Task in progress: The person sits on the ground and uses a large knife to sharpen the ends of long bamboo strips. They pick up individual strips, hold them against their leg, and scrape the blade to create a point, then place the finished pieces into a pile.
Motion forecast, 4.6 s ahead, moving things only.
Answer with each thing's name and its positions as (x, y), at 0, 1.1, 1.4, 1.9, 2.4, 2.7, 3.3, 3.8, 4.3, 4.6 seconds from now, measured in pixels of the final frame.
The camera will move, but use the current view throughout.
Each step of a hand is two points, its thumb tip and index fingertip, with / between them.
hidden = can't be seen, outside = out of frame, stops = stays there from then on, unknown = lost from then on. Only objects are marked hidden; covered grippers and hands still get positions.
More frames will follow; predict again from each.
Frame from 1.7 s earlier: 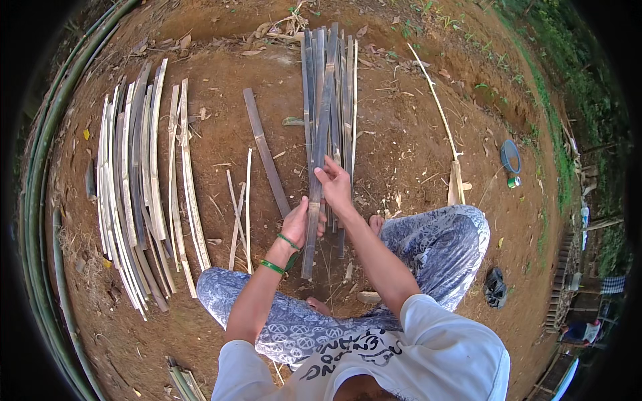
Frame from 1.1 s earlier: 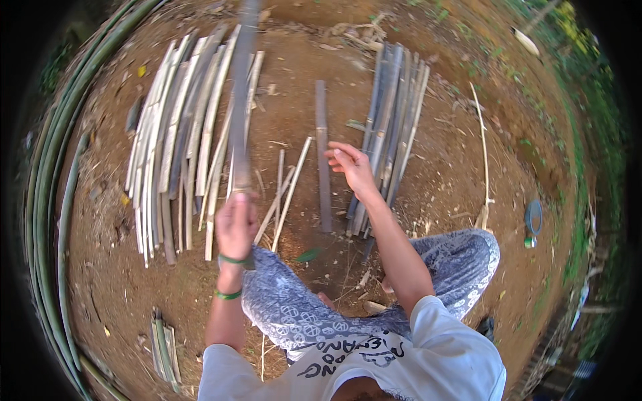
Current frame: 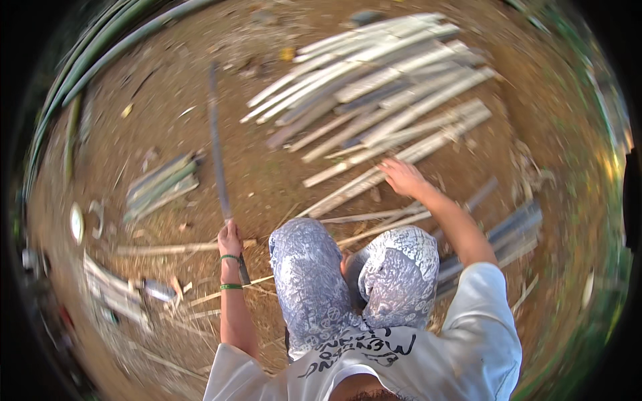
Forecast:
long dark bamboo strip: (219, 175) (159, 387) (180, 378) (184, 371) (177, 380) (178, 388) (213, 397) outside outside outside
large knife with perforated blade and wooden handle: (151, 289) (151, 289) (151, 289) (151, 289) (151, 289) (159, 287) (161, 276) (150, 279) (128, 336) (144, 365)
left hand: (230, 218)/(237, 229) outside (222, 388)/(234, 386) (224, 382)/(234, 383) (214, 398)/(224, 400) outside outside outside outside outside
right hand: (388, 179)/(382, 167) (238, 212)/(235, 207) (238, 256)/(232, 248) (144, 249)/(140, 243) (144, 266)/(142, 271) (153, 273)/(151, 284) (151, 266)/(151, 268) (147, 244)/(140, 249) (126, 304)/(129, 289) (152, 337)/(159, 334)

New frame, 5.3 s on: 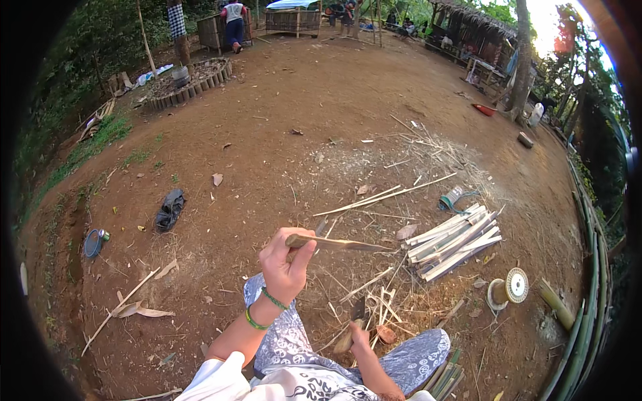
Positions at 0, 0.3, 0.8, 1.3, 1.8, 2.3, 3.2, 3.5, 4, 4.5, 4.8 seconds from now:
long dark bamboo strip: (339, 244) (335, 248) (341, 256) (342, 260) (347, 256) (333, 239) (374, 263) (391, 265) (396, 265) (393, 266) (391, 263)
large knife with perforated blade and wooden handle: (357, 319) (352, 321) (350, 322) (349, 320) (352, 319) (382, 289) (387, 243) (399, 239) (405, 244) (378, 255) (367, 255)
left hand: (313, 242)/(306, 237) (310, 250)/(302, 241) (321, 265)/(306, 254) (325, 270)/(312, 259) (329, 262)/(316, 253) (313, 227)/(302, 218) (371, 265)/(370, 258) (384, 271)/(389, 262) (383, 270)/(387, 257) (359, 279)/(353, 263) (353, 275)/(346, 258)
right hand: (348, 323)/(350, 329) (344, 326)/(342, 329) (342, 326)/(339, 328) (342, 326)/(340, 329) (343, 325)/(341, 327) (362, 313)/(364, 317) (362, 351)/(377, 323) (367, 355)/(391, 325) (387, 338)/(387, 323) (369, 318)/(369, 314) (359, 319)/(362, 314)

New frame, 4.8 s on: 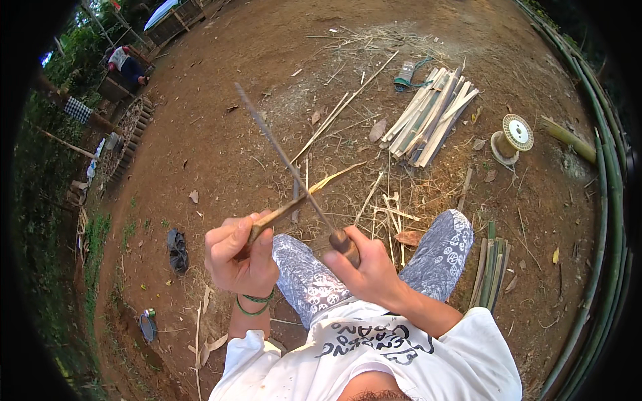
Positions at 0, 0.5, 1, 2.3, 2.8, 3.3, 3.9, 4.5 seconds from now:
long dark bamboo strip: (305, 196) (307, 198) (314, 193) (343, 192) (310, 203) (303, 209) (312, 200) (305, 188)
large knife with perforated blade and wooden handle: (304, 190) (320, 201) (342, 195) (352, 200) (295, 231) (328, 204) (369, 203) (370, 191)
left hand: (267, 233)/(247, 223) (267, 239)/(244, 229) (266, 251)/(241, 238) (283, 272)/(270, 243) (247, 261)/(232, 237) (246, 272)/(234, 248) (236, 280)/(230, 253) (215, 247)/(221, 221)
right hand: (326, 262)/(335, 253) (338, 241)/(344, 234) (348, 235)/(353, 234) (359, 233)/(365, 235) (334, 260)/(339, 257) (348, 242)/(355, 242) (363, 216)/(366, 216) (372, 211)/(376, 215)

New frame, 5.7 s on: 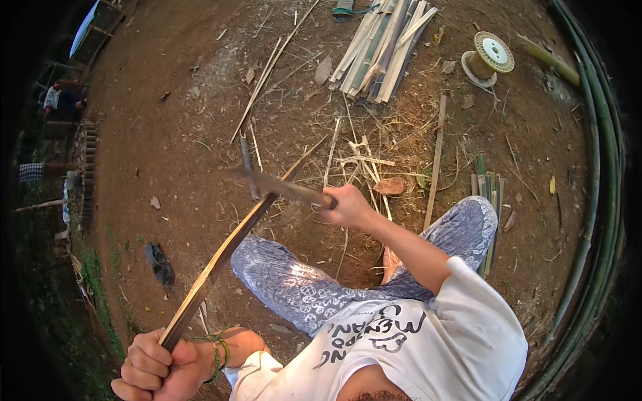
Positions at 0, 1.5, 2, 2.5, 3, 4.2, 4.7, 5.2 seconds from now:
long dark bamboo strip: (239, 234) (208, 252) (206, 323) (275, 361) (292, 330) (281, 250) (256, 244) (233, 230)
large knife with perforated blade and wooden handle: (293, 190) (341, 165) (279, 225) (250, 291) (243, 285) (355, 180) (329, 172) (357, 148)
left hand: outside/(151, 387) (93, 391)/(107, 364) unknown
right hand: (331, 200)/(333, 197) (348, 204)/(356, 209) (329, 292)/(341, 289) (324, 336)/(327, 323) (327, 310)/(334, 303) (350, 196)/(353, 194) (346, 181)/(352, 182) (357, 167)/(363, 170)

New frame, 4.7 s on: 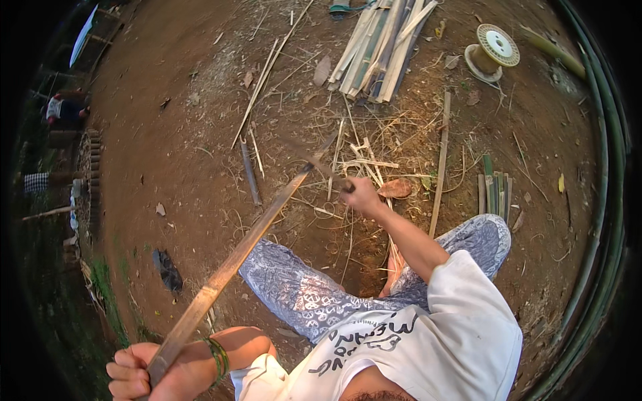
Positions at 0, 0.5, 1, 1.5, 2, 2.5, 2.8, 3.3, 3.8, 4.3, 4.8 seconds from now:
long dark bamboo strip: (239, 256) (220, 239) (154, 261) (88, 59) (98, 179) (89, 236) (52, 232) (215, 168) (295, 215) (319, 227) (296, 250)
large knife with perforated blade and wooden handle: (330, 174) (360, 149) (250, 134) (164, 34) (266, 59) (323, 123) (333, 121) (229, 167) (312, 167) (404, 80) (305, 237)
left hand: outside/(140, 397) (95, 362)/(112, 354) unknown
right hand: (347, 184)/(354, 185) (360, 168)/(367, 172) (269, 200)/(265, 177) (142, 164)/(167, 139) (254, 167)/(249, 133) (322, 164)/(328, 161) (331, 160)/(345, 160) (303, 176)/(307, 162) (363, 163)/(367, 157) (415, 112)/(414, 109) (344, 221)/(349, 223)

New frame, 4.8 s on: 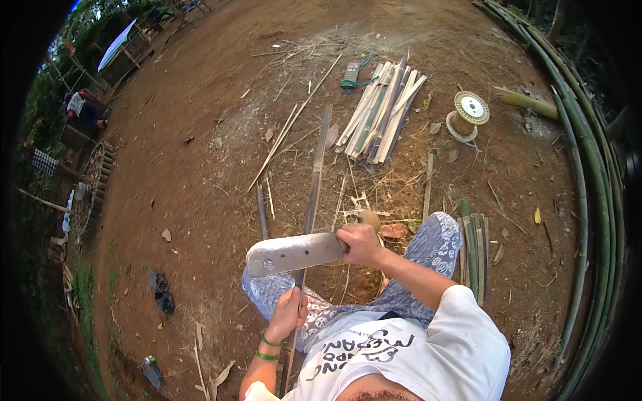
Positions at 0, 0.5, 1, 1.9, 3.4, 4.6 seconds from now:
long dark bamboo strip: (305, 256) (310, 257) (306, 266) (279, 192) (393, 128) (229, 229)
large knife with perforated blade and wooden handle: (312, 250) (331, 179) (341, 176) (348, 229) stops
left hand: (296, 289)/(304, 306) (299, 312)/(303, 330) (292, 327)/(294, 343) (282, 199)/(280, 209) (337, 274)/(329, 271) (259, 260)/(255, 261)
right hand: (343, 237)/(347, 237) (362, 196)/(363, 195) (366, 187)/(365, 181) (295, 250)/(294, 246) (391, 144)/(391, 139) (250, 238)/(239, 233)

